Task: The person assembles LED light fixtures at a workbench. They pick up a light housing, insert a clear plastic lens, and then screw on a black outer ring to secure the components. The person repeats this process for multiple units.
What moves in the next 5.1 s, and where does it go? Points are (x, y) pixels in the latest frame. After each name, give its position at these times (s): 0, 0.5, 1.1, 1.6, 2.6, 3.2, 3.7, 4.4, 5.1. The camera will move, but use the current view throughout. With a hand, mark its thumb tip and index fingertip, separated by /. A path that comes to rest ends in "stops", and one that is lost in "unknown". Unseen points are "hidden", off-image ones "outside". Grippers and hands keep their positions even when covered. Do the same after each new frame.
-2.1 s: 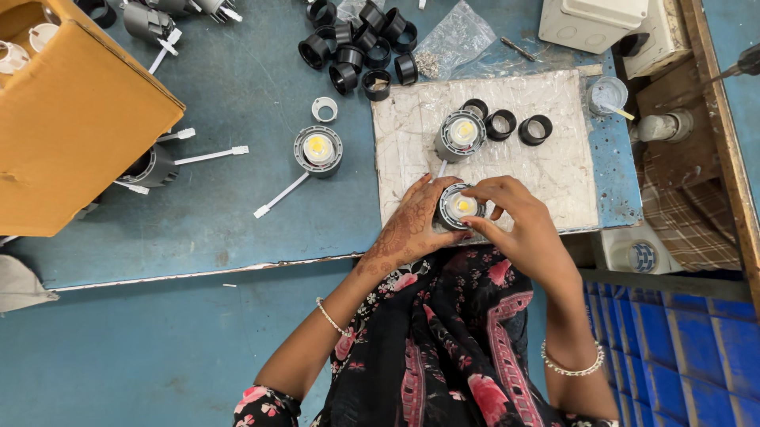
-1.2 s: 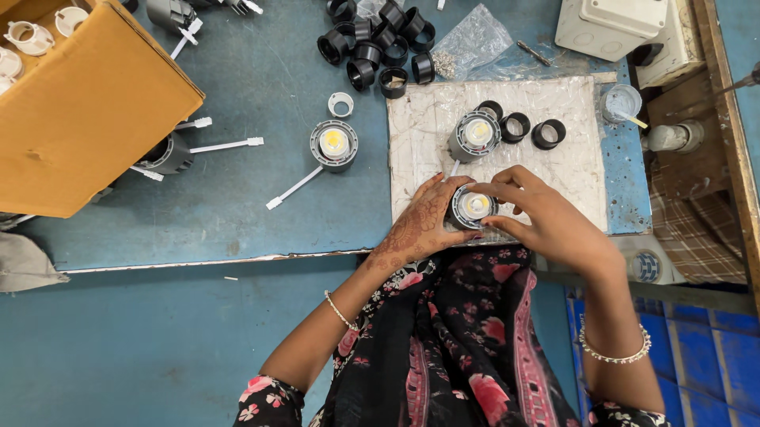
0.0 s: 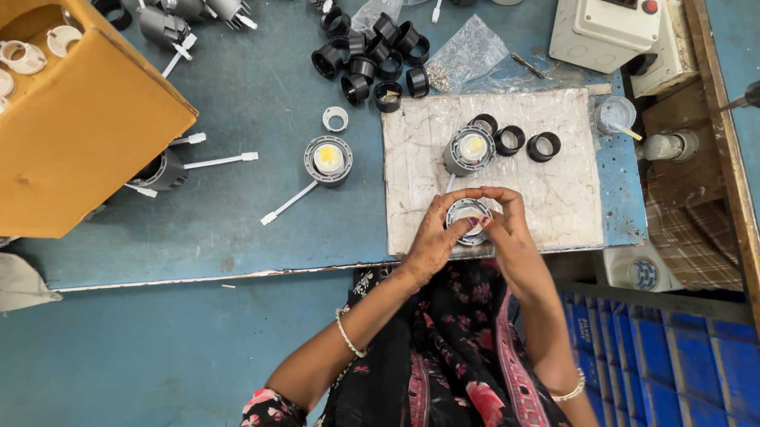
grey LED light housing with white wire: (468, 222) (461, 228) (460, 189) (459, 168) (474, 205) (470, 208) (466, 205) (461, 211) (461, 212)
black ring with clear lens: (509, 140) (509, 140) (509, 140) (509, 140) (479, 209) (486, 218) (478, 210) stops
left hand: (473, 224)/(479, 199) (465, 229)/(471, 205) (470, 198)/(462, 162) (463, 200)/(460, 145) (479, 234)/(475, 178) (479, 234)/(476, 180) (467, 229)/(477, 182) (463, 238)/(471, 191) (459, 238)/(470, 192)
right hand: (482, 223)/(484, 191) (481, 224)/(477, 206) (454, 214)/(470, 168) (506, 122)/(520, 82) (492, 222)/(471, 188) (487, 232)/(469, 197) (474, 226)/(472, 189) (456, 225)/(476, 196) (457, 223)/(478, 200)

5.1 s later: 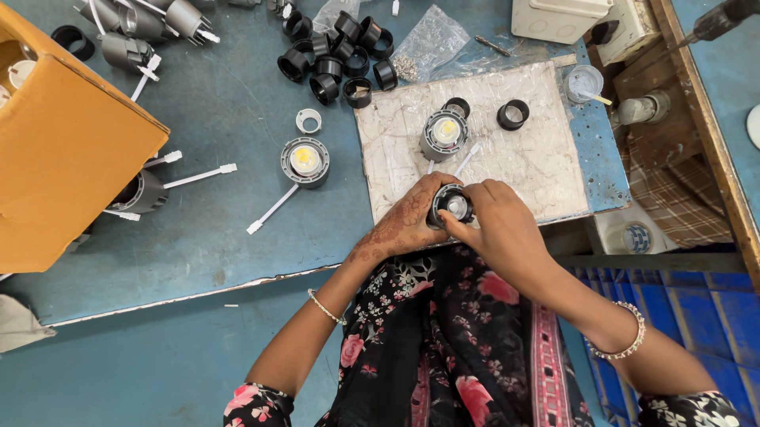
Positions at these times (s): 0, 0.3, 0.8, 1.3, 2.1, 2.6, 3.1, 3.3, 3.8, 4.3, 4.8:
grey LED light housing with white wire: (449, 206) (440, 209) (413, 200) (407, 197) (407, 200) (404, 197) (406, 195) (405, 198) (404, 193) (406, 194) (436, 208)
black ring with clear lens: (456, 206) (451, 210) (437, 203) (426, 198) (428, 200) (427, 197) (425, 195) (424, 198) (420, 194) (419, 193) (455, 207)
left hand: (450, 233)/(455, 186) (449, 234)/(448, 188) (434, 233)/(428, 181) (426, 229)/(422, 178) (428, 226)/(423, 176) (429, 225)/(424, 176) (430, 226)/(425, 176) (430, 227)/(424, 177) (425, 224)/(421, 175) (422, 223)/(418, 173) (439, 231)/(446, 178)
right hand: (445, 218)/(463, 192) (445, 236)/(449, 194) (414, 223)/(434, 189) (400, 206)/(433, 190) (417, 225)/(414, 175) (415, 221)/(417, 175) (408, 212)/(427, 187) (419, 221)/(416, 184) (397, 206)/(426, 185) (398, 197)/(428, 189) (432, 209)/(453, 192)

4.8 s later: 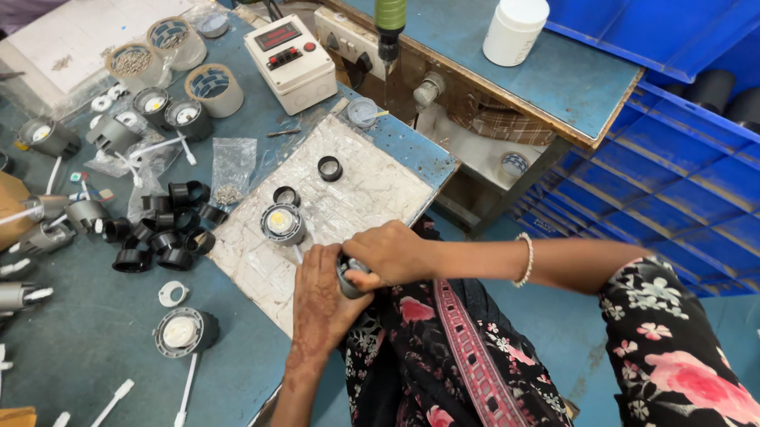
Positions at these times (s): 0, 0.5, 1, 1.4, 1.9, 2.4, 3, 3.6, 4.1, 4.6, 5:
grey LED light housing with white wire: (351, 276) (360, 324) (364, 348) (372, 349) (368, 326) (358, 360) (327, 336) (303, 334) (300, 312) (302, 288) (292, 299)
black ring with clear lens: (357, 268) (368, 315) (371, 335) (375, 335) (372, 314) (373, 349) (345, 328) (313, 327) (307, 309) (312, 284) (302, 294)
left hand: (369, 290)/(341, 248) (374, 353)/(360, 300) (379, 380)/(374, 316) (389, 371)/(363, 328) (385, 344)/(345, 292) (328, 333)/(355, 319) (295, 329)/(322, 311) (267, 319)/(282, 317) (265, 292)/(281, 291) (264, 278)/(279, 274) (259, 287)/(277, 275)
right hand: (348, 280)/(355, 253) (379, 333)/(372, 296) (376, 353)/(365, 317) (369, 347)/(387, 331) (365, 331)/(372, 302) (382, 378)/(369, 327) (340, 358)/(341, 307) (315, 356)/(314, 310) (301, 329)/(307, 291) (304, 310)/(311, 270) (304, 317)/(305, 277)

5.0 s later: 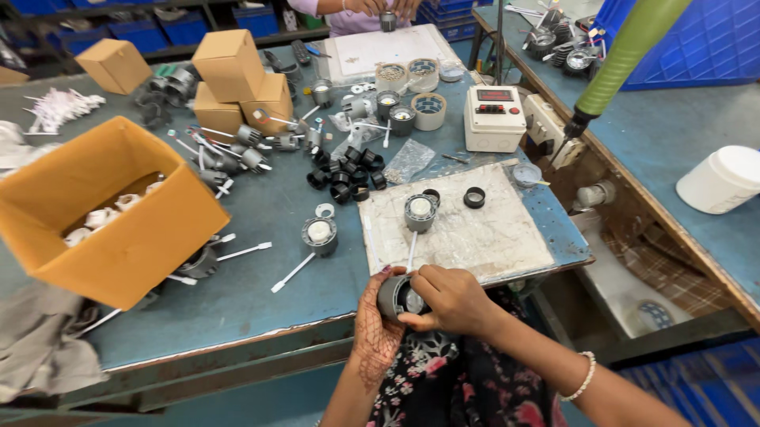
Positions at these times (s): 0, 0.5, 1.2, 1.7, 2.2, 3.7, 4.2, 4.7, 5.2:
grey LED light housing with white wire: (398, 299) (376, 291) (381, 299) (388, 292) (384, 297) (411, 312) (403, 298) (415, 275) (414, 286)
black ring with clear lens: (411, 299) (382, 293) (393, 296) (400, 290) (396, 293) (416, 309) (409, 294) (429, 269) (421, 283)
left hand: (382, 273)/(399, 273) (356, 271)/(366, 272) (357, 274)/(373, 275) (368, 269)/(383, 271) (363, 277)/(376, 278) (391, 288)/(409, 292) (380, 276)/(396, 279) (385, 251)/(408, 260) (389, 258)/(409, 264)
right hand: (401, 317)/(421, 288) (377, 314)/(390, 278) (437, 397)/(397, 383) (452, 342)/(425, 313) (440, 313)/(422, 275) (418, 328)/(426, 292) (411, 314)/(421, 283) (421, 290)/(440, 273) (424, 301)/(433, 268)

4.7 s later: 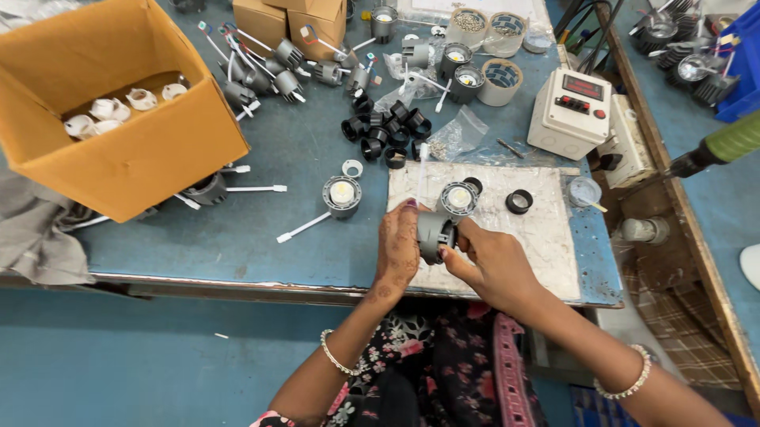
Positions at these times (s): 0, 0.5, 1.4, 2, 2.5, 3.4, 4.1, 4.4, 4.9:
grey LED light housing with white wire: (433, 237) (427, 247) (419, 253) (414, 270) (426, 262) (471, 322) (430, 372) (425, 348) (419, 351)
black ring with clear lens: (452, 237) (441, 249) (434, 255) (427, 273) (440, 261) (494, 310) (452, 370) (449, 360) (445, 342)
left hand: (411, 204)/(430, 220) (411, 213)/(429, 224) (400, 218)/(415, 234) (406, 238)/(423, 252) (416, 229)/(433, 241) (458, 322)/(478, 315) (408, 381)/(431, 379) (410, 350)/(430, 350) (413, 341)/(425, 343)
right hand: (438, 256)/(462, 245) (438, 268)/(458, 238) (427, 275)/(444, 251) (416, 289)/(441, 264) (432, 270)/(449, 249) (488, 312)/(479, 283) (449, 383)/(446, 355) (430, 359)/(423, 346) (458, 361)/(446, 327)

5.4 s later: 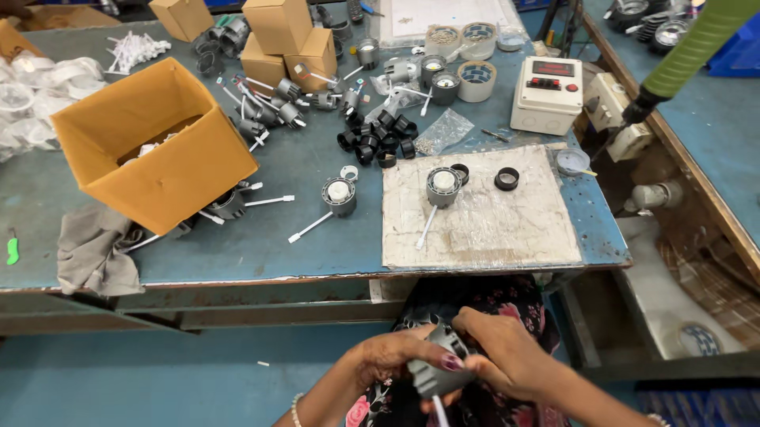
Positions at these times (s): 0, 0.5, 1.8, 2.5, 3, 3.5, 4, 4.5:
grey LED light housing with white wire: (441, 363) (450, 316) (469, 214) (588, 219) (521, 261) (471, 273) (448, 239) (445, 220)
black ring with clear lens: hidden hidden (484, 215) (618, 226) (539, 261) (474, 269) (451, 236) (452, 217)
left hand: (444, 366)/(456, 379) (462, 324)/(464, 302) (475, 269)/(501, 167) (572, 268)/(609, 167) (513, 296)/(529, 233) (479, 283)/(467, 250) (458, 254)/(442, 221) (453, 233)/(441, 198)
right hand: (466, 368)/(460, 337) (464, 303)/(466, 294) (514, 246)/(521, 177) (625, 204)/(662, 179) (531, 285)/(545, 238) (464, 274)/(475, 253) (440, 237)/(453, 222) (440, 213)/(463, 218)

